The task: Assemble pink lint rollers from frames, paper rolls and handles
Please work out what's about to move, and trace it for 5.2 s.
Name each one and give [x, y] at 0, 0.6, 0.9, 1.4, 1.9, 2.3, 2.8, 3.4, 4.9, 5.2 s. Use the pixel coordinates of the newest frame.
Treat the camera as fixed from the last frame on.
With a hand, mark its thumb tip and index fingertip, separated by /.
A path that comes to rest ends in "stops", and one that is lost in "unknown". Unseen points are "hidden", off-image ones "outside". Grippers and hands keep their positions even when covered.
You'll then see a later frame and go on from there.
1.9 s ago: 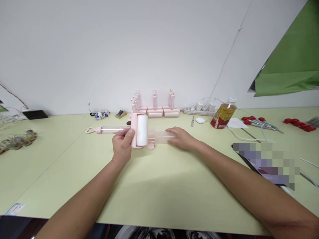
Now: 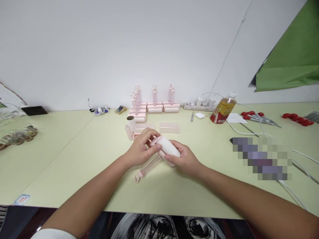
white paper roll: [169, 147] [163, 149] [163, 149] [166, 144] [175, 136] [169, 137] [163, 143] [155, 133] [186, 125] [188, 125]
pink roller frame: [163, 155] [158, 158] [158, 158] [158, 156] [162, 162] stops
clear pink roller handle: [151, 165] [151, 176] [150, 175] [150, 170] [147, 166] stops
pink heart-loop handle cap: [139, 176] [142, 198] [139, 197] [140, 188] [132, 175] [134, 172] stops
round pink roll end cap: hidden hidden hidden hidden hidden [176, 148] [176, 151] [177, 142] [170, 140] [173, 141]
round pink roll end cap: [157, 140] hidden hidden hidden hidden hidden [150, 137] hidden hidden hidden
left hand: [161, 145]/[159, 136] [156, 150]/[151, 142] [154, 150]/[150, 141] [160, 141]/[154, 137] [162, 148]/[162, 141] [162, 143]/[158, 131] [156, 139]/[151, 134] [150, 131]/[141, 129] [164, 139]/[166, 138] [164, 142]/[166, 139]
right hand: [165, 154]/[162, 145] [161, 156]/[156, 148] [161, 156]/[156, 149] [162, 149]/[161, 142] [174, 137]/[172, 135] [176, 147]/[166, 133] [176, 149]/[165, 137] [175, 142]/[175, 144] [187, 126]/[190, 122] [179, 138]/[173, 138]

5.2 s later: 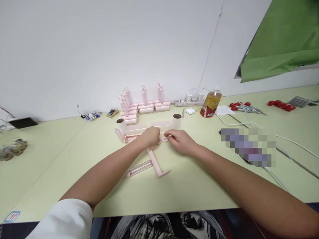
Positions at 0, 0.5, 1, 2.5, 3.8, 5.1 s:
pink roller frame: [155, 163] [157, 163] [165, 155] [157, 134] [157, 136] [159, 136]
clear pink roller handle: [140, 169] [148, 163] [156, 157] [164, 167] [164, 167] [161, 163]
translucent roller cover: [161, 126] [161, 126] [161, 126] [161, 126] [155, 128] [157, 128]
left hand: [157, 141]/[158, 139] [151, 168]/[145, 168] [161, 161]/[159, 154] [171, 175]/[159, 173] [171, 175]/[159, 172] [166, 170]/[163, 164]
right hand: [170, 136]/[165, 137] [164, 146]/[164, 151] [161, 151]/[154, 148] [161, 132]/[163, 133] [165, 134]/[156, 129] [168, 141]/[167, 138]

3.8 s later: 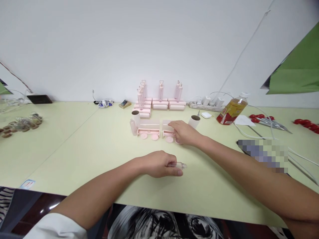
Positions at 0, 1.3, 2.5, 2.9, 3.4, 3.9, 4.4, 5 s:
clear pink roller handle: [177, 165] [173, 162] [170, 148] [174, 153] [186, 156] [215, 149] [198, 127] [193, 125]
pink heart-loop handle cap: hidden hidden hidden hidden [166, 155] [158, 141] [165, 144] [174, 147]
left hand: [183, 175]/[169, 170] [178, 169]/[174, 163] [173, 154]/[170, 151] [179, 157]/[174, 154] [173, 158]/[169, 159] [175, 147]/[163, 149] [176, 152]/[171, 152] [178, 151]/[178, 147]
right hand: [177, 133]/[168, 126] [180, 141]/[178, 137] [180, 140]/[177, 139] [178, 151]/[179, 150] [180, 162]/[171, 156] [196, 150]/[189, 144] [193, 132]/[192, 133] [191, 133]/[190, 137]

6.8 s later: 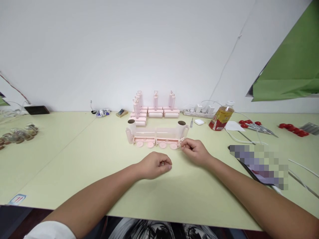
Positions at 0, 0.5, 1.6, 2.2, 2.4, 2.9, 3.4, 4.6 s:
clear pink roller handle: [185, 132] [185, 132] [185, 132] [185, 132] [187, 132] [175, 159] [169, 158] [167, 158]
pink heart-loop handle cap: [182, 143] [182, 141] [182, 141] [182, 141] [182, 141] [182, 141] [182, 141] [177, 155]
left hand: [170, 168]/[171, 169] [170, 169]/[170, 169] [170, 169]/[170, 169] [169, 169]/[170, 169] [169, 169]/[170, 169] [176, 167]/[181, 159] [173, 163]/[171, 157] [173, 162]/[170, 159]
right hand: [183, 149]/[183, 151] [177, 155]/[177, 156] [181, 142]/[180, 131] [182, 142]/[182, 130] [183, 140]/[185, 128] [178, 165]/[167, 151] [183, 143]/[181, 139] [176, 156]/[180, 160]

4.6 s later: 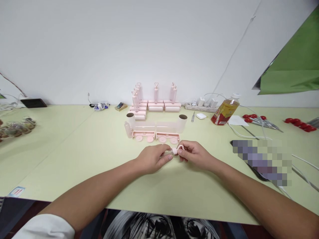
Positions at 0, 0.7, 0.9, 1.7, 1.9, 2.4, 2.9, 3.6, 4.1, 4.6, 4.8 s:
white paper roll: [181, 123] [181, 123] [181, 123] [181, 123] [181, 123] [183, 124] [168, 145] [162, 142] [165, 145] stops
clear pink roller handle: [167, 153] [167, 161] [168, 161] [169, 161] [167, 153] [165, 162] stops
pink heart-loop handle cap: [177, 150] [177, 160] [177, 161] [176, 160] [175, 151] [176, 162] stops
round pink roll end cap: [173, 140] [173, 140] [173, 140] [173, 140] [173, 140] [173, 140] [175, 144] [176, 148] [181, 145] stops
left hand: [172, 156]/[170, 154] [172, 165]/[168, 161] [172, 167]/[167, 163] [173, 165]/[168, 161] [171, 158]/[168, 153] [170, 168]/[166, 163] [173, 156]/[169, 136] [166, 148]/[166, 138] [168, 153]/[169, 144] stops
right hand: [176, 151]/[180, 155] [174, 164]/[183, 172] [173, 165]/[185, 169] [173, 162]/[185, 165] [177, 147]/[180, 149] [187, 129]/[184, 121] [181, 139]/[181, 143] [177, 150]/[174, 148] [181, 149]/[175, 142] [182, 145]/[182, 131] [180, 147]/[181, 132]

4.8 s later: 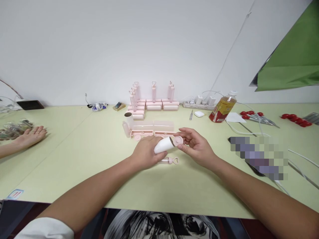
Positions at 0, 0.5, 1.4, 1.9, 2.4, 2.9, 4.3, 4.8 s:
white paper roll: [164, 145] [164, 146] [165, 146] [165, 146] [164, 143] [152, 133] [162, 136] [162, 138]
round pink roll end cap: [178, 141] [178, 141] [178, 142] [176, 142] [174, 140] [150, 127] [148, 136] [148, 137]
round pink roll end cap: [161, 138] [161, 138] [161, 138] [161, 138] [161, 138] [161, 138] [177, 141] [179, 138]
left hand: [165, 153]/[166, 143] [166, 154]/[167, 144] [167, 154]/[164, 138] [168, 153]/[165, 141] [165, 149]/[164, 137] [155, 137]/[148, 125] [156, 136]/[149, 129] [157, 138]/[152, 132]
right hand: [178, 145]/[179, 131] [179, 146]/[179, 133] [178, 144]/[177, 136] [177, 148]/[174, 136] [180, 150]/[181, 132] [169, 149]/[162, 139] [177, 143]/[174, 136] [178, 140]/[177, 131]

